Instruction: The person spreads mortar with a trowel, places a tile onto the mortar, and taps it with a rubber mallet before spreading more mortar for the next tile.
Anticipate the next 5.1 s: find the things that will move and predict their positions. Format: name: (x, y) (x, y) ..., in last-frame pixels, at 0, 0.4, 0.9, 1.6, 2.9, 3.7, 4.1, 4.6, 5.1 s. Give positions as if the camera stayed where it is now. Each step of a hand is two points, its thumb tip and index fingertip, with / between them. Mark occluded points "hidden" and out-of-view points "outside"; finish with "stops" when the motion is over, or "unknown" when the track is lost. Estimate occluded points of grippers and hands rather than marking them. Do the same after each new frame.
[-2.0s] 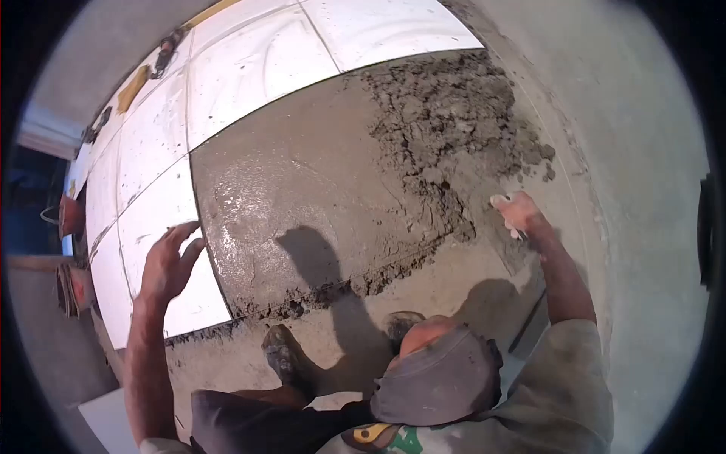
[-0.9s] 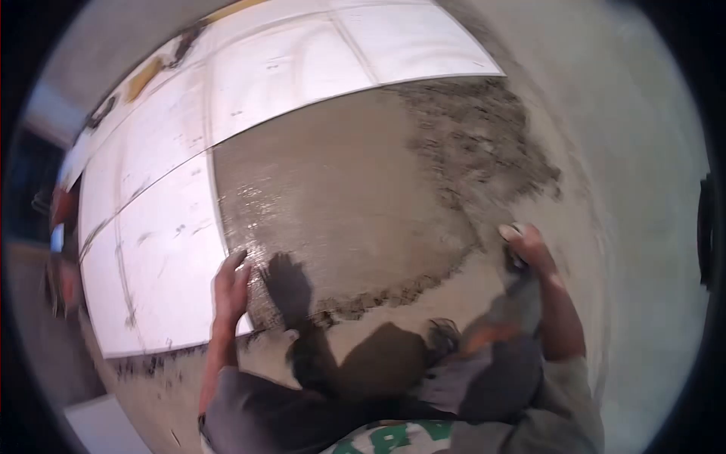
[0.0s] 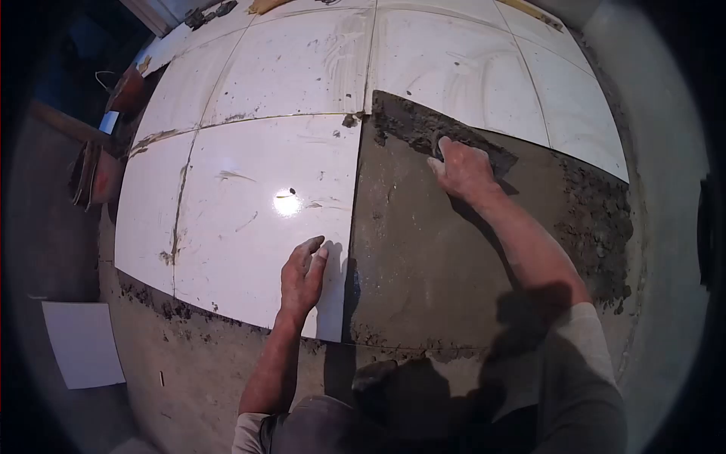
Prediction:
steel trowel: (440, 138) (441, 136) (458, 144) (387, 184) (387, 215) (421, 272) (624, 274) (605, 316) (607, 325)
left hand: (323, 251)/(320, 239) (310, 169)/(299, 159) (372, 132)/(370, 114) (313, 178)/(307, 166) (325, 207)/(321, 195) (339, 210)/(334, 196) (385, 216)/(380, 196) (381, 244)/(371, 224) (436, 251)/(429, 233)
right hand: (432, 163)/(447, 154) (432, 165)/(447, 155) (452, 173)/(469, 172) (385, 174)/(395, 191) (378, 206)/(393, 219) (417, 294)/(428, 299) (605, 286)/(615, 286) (592, 315)/(598, 317) (598, 331)/(604, 332)

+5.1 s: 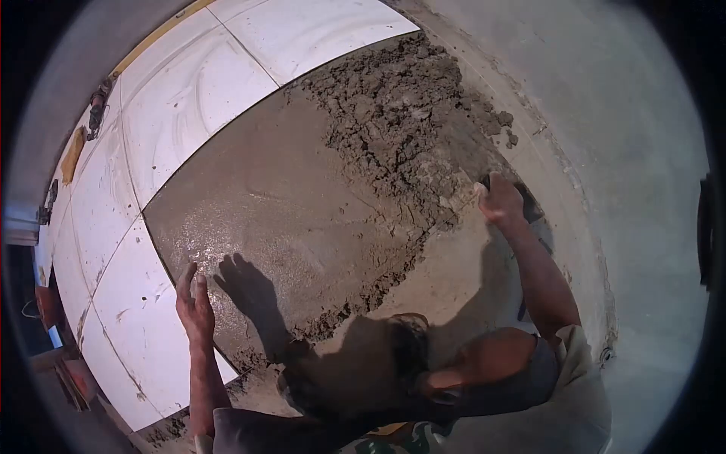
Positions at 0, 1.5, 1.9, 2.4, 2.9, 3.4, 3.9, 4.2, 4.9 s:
steel trowel: (485, 173) (203, 222) (182, 230) (177, 227) (169, 239) (172, 263) (169, 261) (167, 257) (179, 280)
left hand: (198, 277)/(193, 266) (172, 295)/(167, 285) (164, 308)/(159, 299) (161, 307)/(157, 299) (160, 309)/(157, 302) (156, 314)/(154, 306) (156, 317)/(154, 310) unknown
right hand: (479, 188)/(491, 182) (198, 229)/(213, 231) (173, 245)/(190, 235) (179, 256)/(185, 241) (161, 243)/(180, 242) (159, 263)/(176, 267) (156, 262)/(174, 261) (154, 255)/(170, 258) (173, 283)/(188, 287)

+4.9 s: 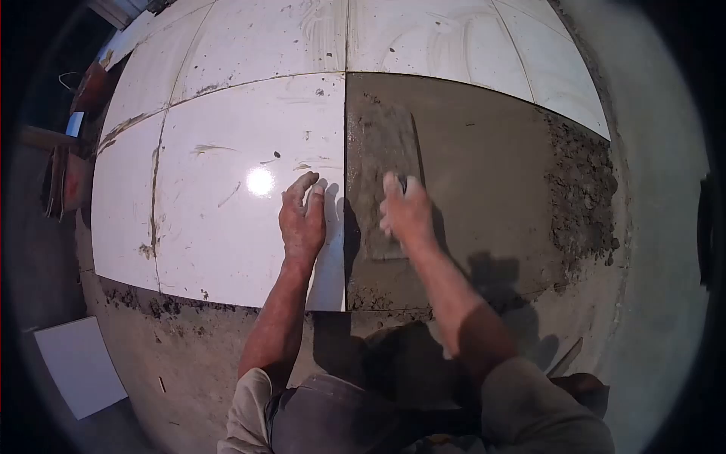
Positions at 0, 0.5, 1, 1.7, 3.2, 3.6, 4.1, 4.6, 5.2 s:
steel trowel: (392, 179) (379, 200) (407, 288) (441, 314) (559, 183) (615, 241) (564, 327) (565, 334) (565, 334)
left hand: (317, 188)/(311, 176) (320, 186)/(315, 176) (339, 184)/(334, 170) (343, 190)/(335, 175) (407, 206)/(398, 192) (403, 196)/(392, 181) (479, 184)/(465, 176) outside unknown
right hand: (386, 177)/(391, 193) (373, 197)/(378, 211) (407, 315)/(413, 314) (438, 326)/(444, 315) (564, 173)/(558, 185) (616, 241)/(618, 245) (568, 338)/(562, 346) (629, 407)/(626, 404) unknown

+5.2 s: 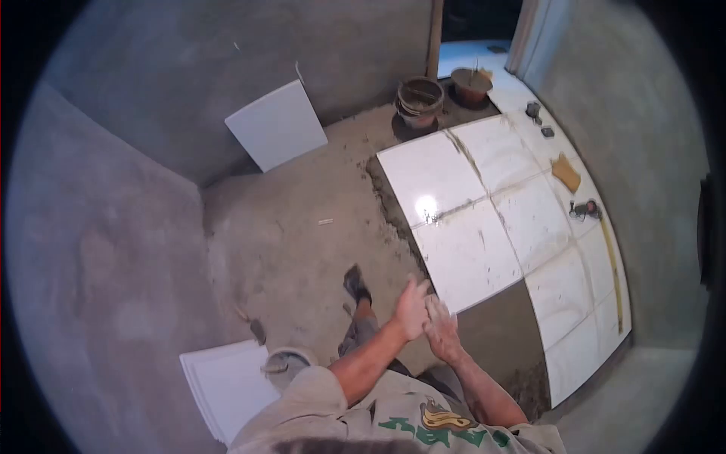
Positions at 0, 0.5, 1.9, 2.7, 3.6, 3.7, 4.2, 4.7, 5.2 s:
white square floor tile: (277, 126) (277, 126) (282, 147) (250, 136) (356, 256) (357, 273) (346, 321) (414, 360) (453, 390)
left hand: (410, 280)/(429, 285) (229, 185)/(235, 190) (239, 117)/(235, 119) (208, 172)/(215, 181) (332, 152)/(329, 158) (341, 178)/(336, 178) (380, 244)/(370, 238) (428, 299)/(407, 297) (467, 367)/(448, 366)
right hand: (424, 329)/(432, 307) (368, 197)/(381, 196) (266, 120)/(267, 119) (209, 98)/(214, 95) (396, 317)/(384, 324) (388, 337)/(376, 346) (365, 392)/(362, 394) (461, 423)/(454, 425) (495, 441)/(485, 443)

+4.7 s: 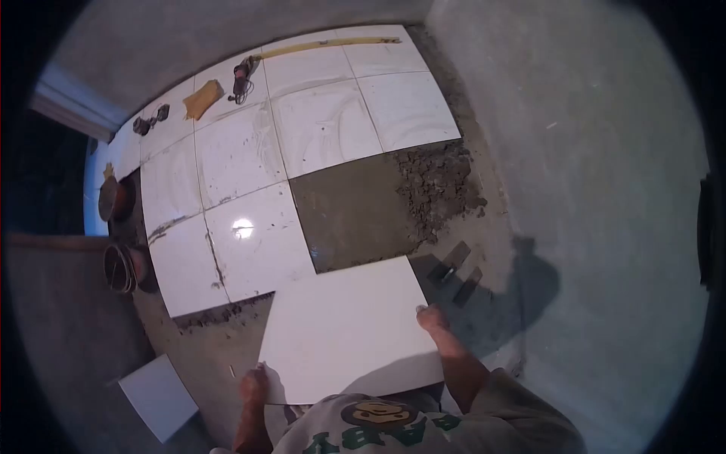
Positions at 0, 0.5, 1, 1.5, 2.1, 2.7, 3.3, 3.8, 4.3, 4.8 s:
white square floor tile: (349, 333) (413, 263) (372, 304) (280, 387) (360, 317) (365, 231) (350, 221) stops
left hand: (260, 365)/(261, 377) (347, 312)/(346, 326) (294, 351)/(295, 358) outside (285, 384)/(291, 390) (316, 274)/(318, 279) (308, 258)/(312, 266) stops
right hand: (421, 312)/(424, 316) (470, 246)/(470, 254) (446, 288)/(450, 293) (317, 352)/(325, 355) (417, 288)/(422, 294) (420, 231)/(421, 239) (406, 217)/(406, 224) (405, 215)/(404, 221) stops

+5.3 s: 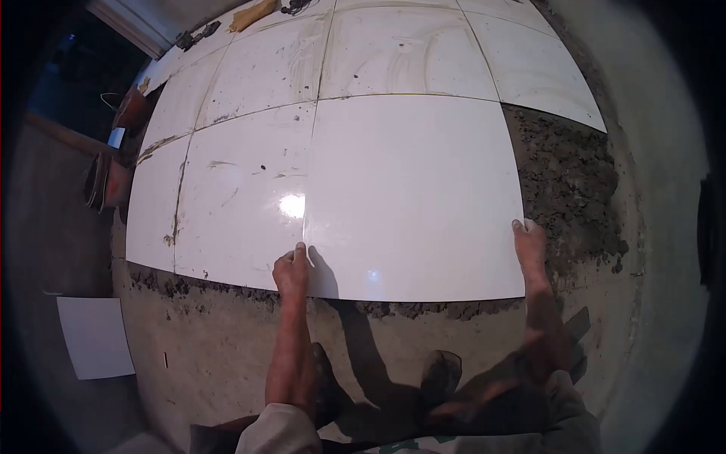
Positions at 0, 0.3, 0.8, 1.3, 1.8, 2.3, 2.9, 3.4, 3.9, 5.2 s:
left hand: (299, 244)/(304, 259) (303, 243)/(304, 258) (77, 241)/(84, 208) (283, 291)/(290, 302) (305, 287)/(309, 295) (301, 293)/(309, 295) (302, 290)/(309, 294) (299, 293)/(306, 296) (407, 250)/(385, 219) (370, 240)/(355, 182)

